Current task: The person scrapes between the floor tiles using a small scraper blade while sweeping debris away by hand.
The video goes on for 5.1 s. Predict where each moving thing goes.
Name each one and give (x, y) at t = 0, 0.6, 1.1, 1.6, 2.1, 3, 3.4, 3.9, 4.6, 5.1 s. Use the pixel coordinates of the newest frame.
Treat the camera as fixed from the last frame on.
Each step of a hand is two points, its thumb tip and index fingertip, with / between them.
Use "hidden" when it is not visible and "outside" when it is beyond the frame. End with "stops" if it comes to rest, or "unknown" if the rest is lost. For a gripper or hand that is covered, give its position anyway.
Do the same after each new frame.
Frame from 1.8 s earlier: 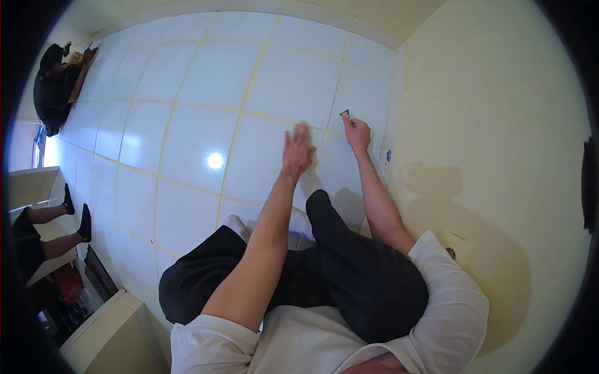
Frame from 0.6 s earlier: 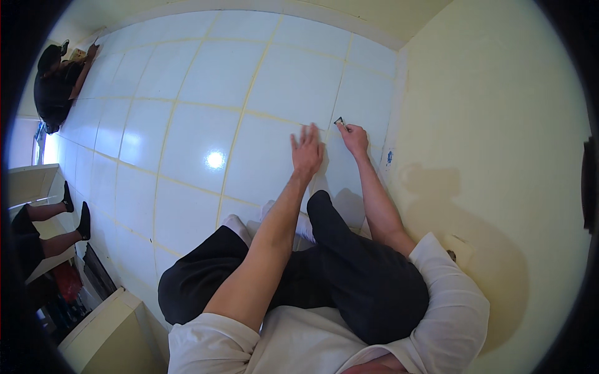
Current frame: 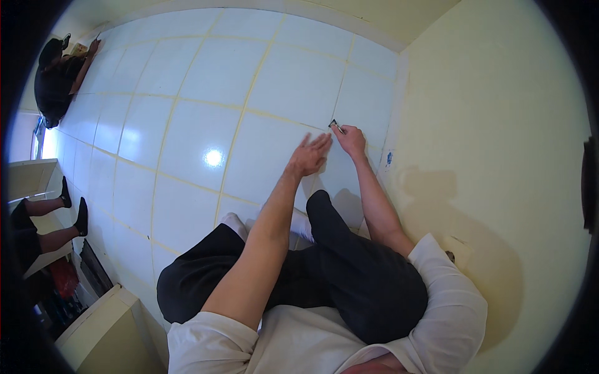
small metal scraper blade: (334, 124) (335, 128) (333, 128) (332, 128) (330, 128) (327, 127) (325, 126) (326, 126) (322, 124) (343, 121)
left hand: (321, 152)/(325, 134) (323, 153)/(314, 131) stops
right hand: (333, 126)/(342, 136) (333, 131)/(341, 137) (332, 131)/(339, 138) (330, 131)/(338, 136) (329, 131)/(338, 136) (326, 129)/(335, 136) (324, 128)/(332, 134) (324, 127)/(334, 132) (321, 128)/(329, 132) (341, 124)/(348, 131)

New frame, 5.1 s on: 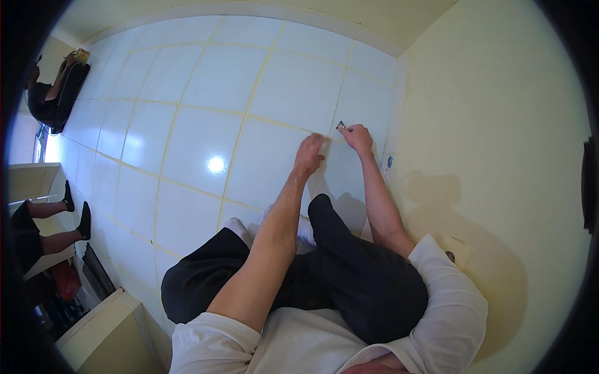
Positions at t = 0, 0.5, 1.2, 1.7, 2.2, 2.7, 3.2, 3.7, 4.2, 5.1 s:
small metal scraper blade: (342, 125) (336, 127) (335, 131) (347, 143) (343, 139) (340, 136) stops
left hand: (322, 162)/(326, 139) (308, 146)/(306, 125) (324, 164)/(305, 130) unknown
right hand: (340, 129)/(347, 135) (335, 128)/(342, 134) (337, 133)/(340, 136) (351, 146)/(356, 148) (344, 141)/(350, 142) (341, 138)/(348, 140) (341, 139)/(347, 140) stops

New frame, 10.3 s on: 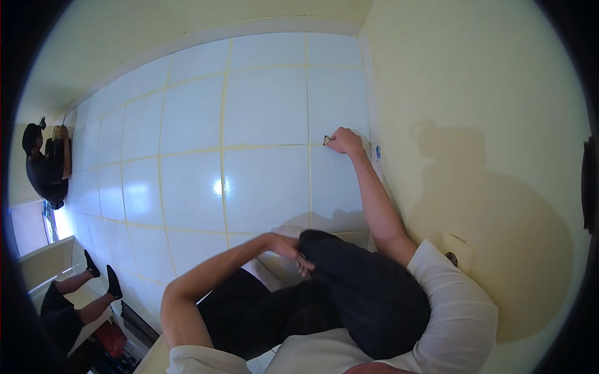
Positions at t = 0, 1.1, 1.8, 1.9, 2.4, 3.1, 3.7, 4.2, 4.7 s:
left hand: (312, 268)/(313, 271) (291, 237)/(294, 238) (322, 172)/(303, 139) (320, 174)/(299, 138) (321, 168)/(302, 140) (316, 159)/(305, 137) (324, 176)/(302, 137) (311, 186)/(298, 143) unknown

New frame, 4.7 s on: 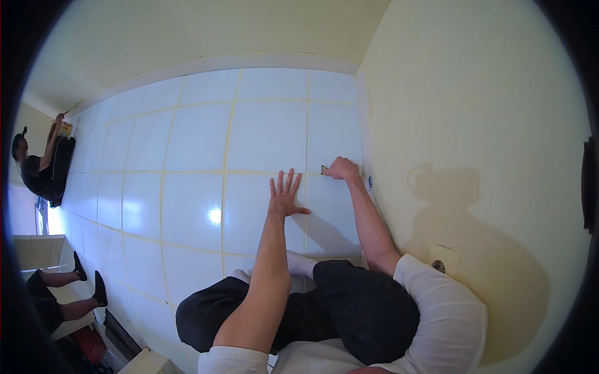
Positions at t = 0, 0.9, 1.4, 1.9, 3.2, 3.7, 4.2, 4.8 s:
right hand: (324, 174)/(334, 173) (327, 175)/(336, 177) (327, 175)/(337, 177) (328, 172)/(339, 170) (325, 178)/(330, 172) (338, 171)/(343, 173) (327, 170)/(331, 173) (334, 171)/(338, 173)

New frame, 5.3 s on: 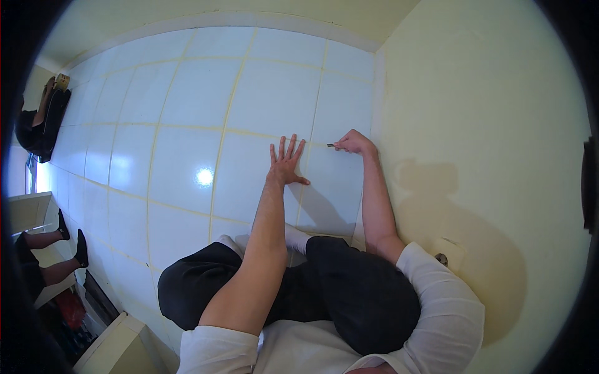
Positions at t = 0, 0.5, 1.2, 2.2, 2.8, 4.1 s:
small metal scraper blade: (331, 145) (339, 125) (349, 129) (344, 144) (335, 143) (338, 143)
left hand: (308, 187)/(303, 140) (342, 182)/(340, 158) (323, 162)/(311, 139) (317, 169)/(296, 132) unknown
right hand: (335, 145)/(338, 149) (341, 126)/(344, 130) (350, 134)/(355, 135) (346, 147)/(351, 144) (336, 148)/(340, 145) (339, 147)/(347, 146)

